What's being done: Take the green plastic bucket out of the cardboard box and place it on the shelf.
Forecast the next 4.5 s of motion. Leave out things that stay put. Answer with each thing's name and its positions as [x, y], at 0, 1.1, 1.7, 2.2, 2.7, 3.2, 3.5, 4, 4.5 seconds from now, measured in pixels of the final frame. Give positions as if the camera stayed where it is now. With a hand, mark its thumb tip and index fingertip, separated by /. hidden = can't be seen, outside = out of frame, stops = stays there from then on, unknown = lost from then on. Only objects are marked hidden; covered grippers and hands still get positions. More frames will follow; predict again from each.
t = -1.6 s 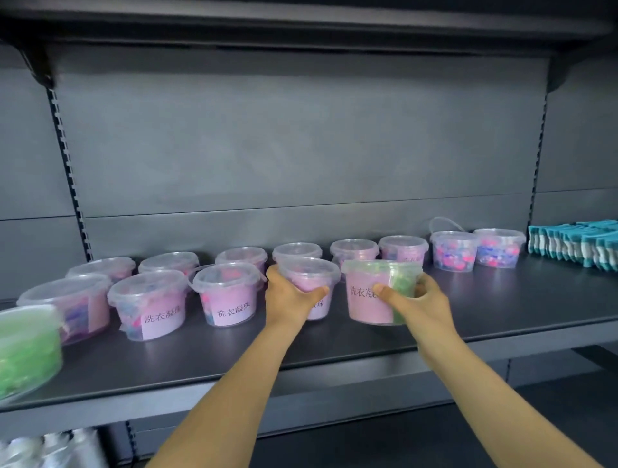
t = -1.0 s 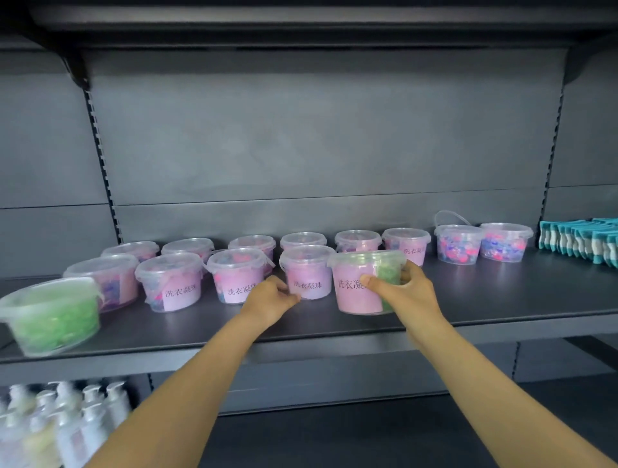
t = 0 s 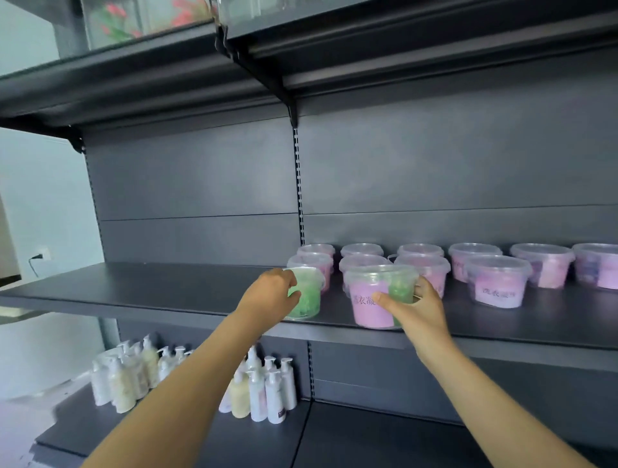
green plastic bucket with pink label: [380, 296] [364, 299] stops
left hand: [297, 288]/[292, 278] [300, 282]/[298, 272] [359, 428]/[349, 394] outside outside outside outside outside outside
right hand: [371, 296]/[399, 275] [387, 311]/[410, 291] outside outside outside outside outside outside outside

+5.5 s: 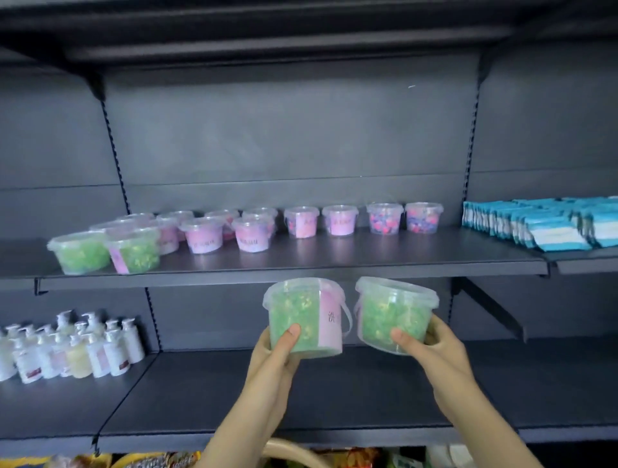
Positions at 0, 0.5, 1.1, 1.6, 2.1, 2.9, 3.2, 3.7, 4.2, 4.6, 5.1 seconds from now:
green plastic bucket with pink label: [305, 317] [310, 241] [305, 235] stops
green plastic bucket with pink label: [394, 315] [380, 248] [361, 229] [346, 232] stops
left hand: [298, 332]/[303, 318] [317, 246]/[299, 238] [319, 247]/[295, 231] [311, 247]/[291, 234] [299, 256]/[290, 251] [232, 284]/[227, 270] [202, 365]/[197, 347] outside outside outside outside
right hand: [388, 336]/[403, 311] [376, 259]/[392, 242] [357, 238]/[367, 227] [339, 247]/[345, 235] [344, 258]/[353, 247] [306, 305]/[319, 288] [301, 388]/[315, 367] outside outside outside outside

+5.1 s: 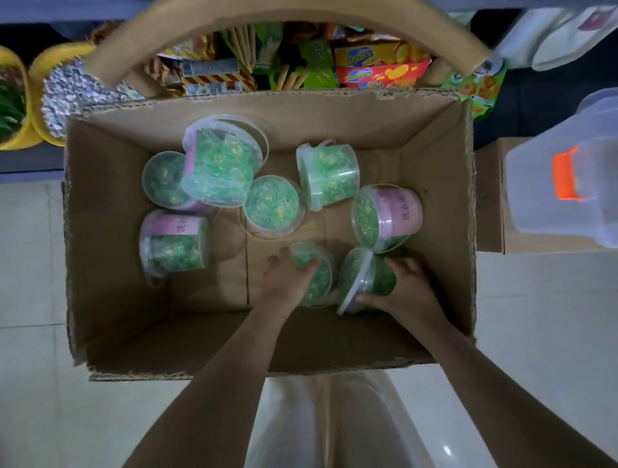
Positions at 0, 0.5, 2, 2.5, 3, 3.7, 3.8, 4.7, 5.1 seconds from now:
right hand: [354, 297]/[383, 253] [350, 291]/[366, 250] unknown

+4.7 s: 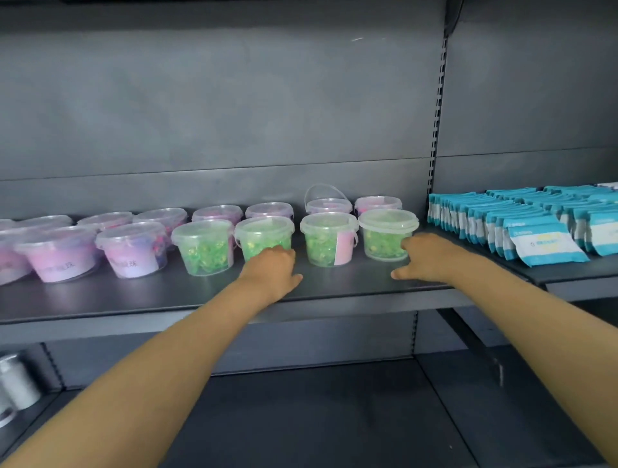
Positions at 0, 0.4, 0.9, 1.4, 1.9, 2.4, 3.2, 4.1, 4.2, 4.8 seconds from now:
left hand: [300, 271]/[288, 261] [146, 285]/[146, 263] outside outside outside outside outside outside outside outside
right hand: [388, 274]/[405, 259] [294, 300]/[316, 270] outside/[138, 459] outside outside outside outside outside outside outside

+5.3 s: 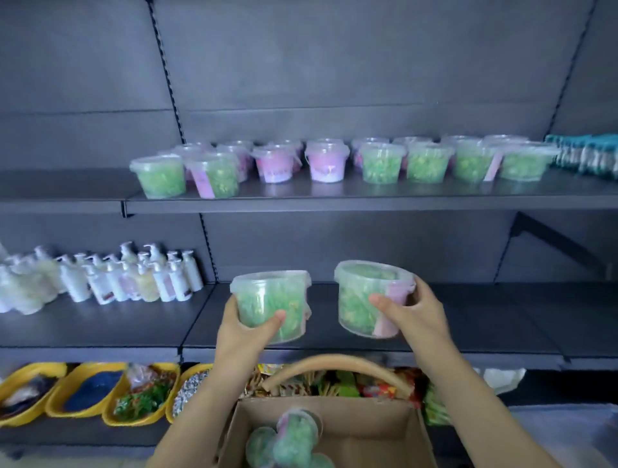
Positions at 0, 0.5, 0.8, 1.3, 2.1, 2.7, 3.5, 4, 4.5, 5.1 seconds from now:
green plastic bucket with pink label: [271, 305] [260, 226] [265, 176] [276, 176] stops
green plastic bucket with pink label: [374, 298] [355, 222] [341, 173] [340, 167] [326, 175] stops
left hand: [281, 310]/[259, 291] [269, 228]/[245, 212] [273, 175]/[239, 159] [289, 184]/[268, 175] [272, 190]/[258, 186] [240, 220]/[232, 211] [238, 391]/[234, 396] outside outside outside
right hand: [370, 299]/[387, 277] [349, 219]/[369, 201] [326, 163]/[361, 150] [325, 161]/[362, 147] [328, 181]/[341, 174] [347, 224]/[361, 207] [314, 416]/[325, 402] outside [305, 445]/[320, 465] [281, 438]/[315, 449]

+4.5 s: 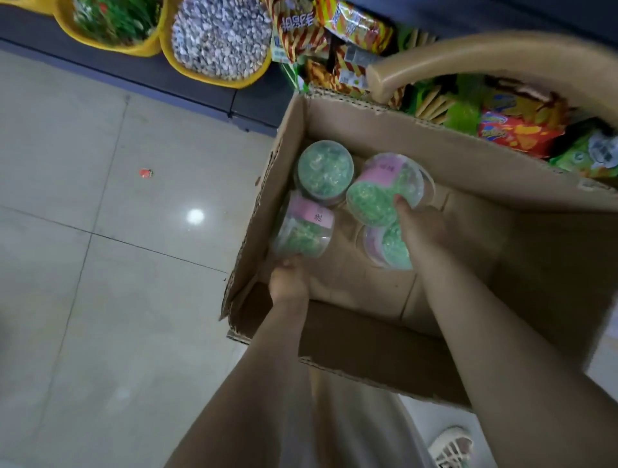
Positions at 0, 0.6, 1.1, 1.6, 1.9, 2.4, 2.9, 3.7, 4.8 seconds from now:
green plastic bucket with pink label: [305, 227] [307, 223] [322, 252] outside hidden hidden hidden hidden hidden
green plastic bucket with pink label: [385, 189] [386, 193] [414, 210] outside hidden hidden hidden hidden hidden
left hand: [294, 259]/[295, 263] [314, 217]/[307, 233] [323, 240]/[318, 239] [597, 291]/[532, 224] unknown
right hand: [398, 193]/[405, 217] [365, 176]/[401, 190] [391, 218]/[416, 204] outside unknown

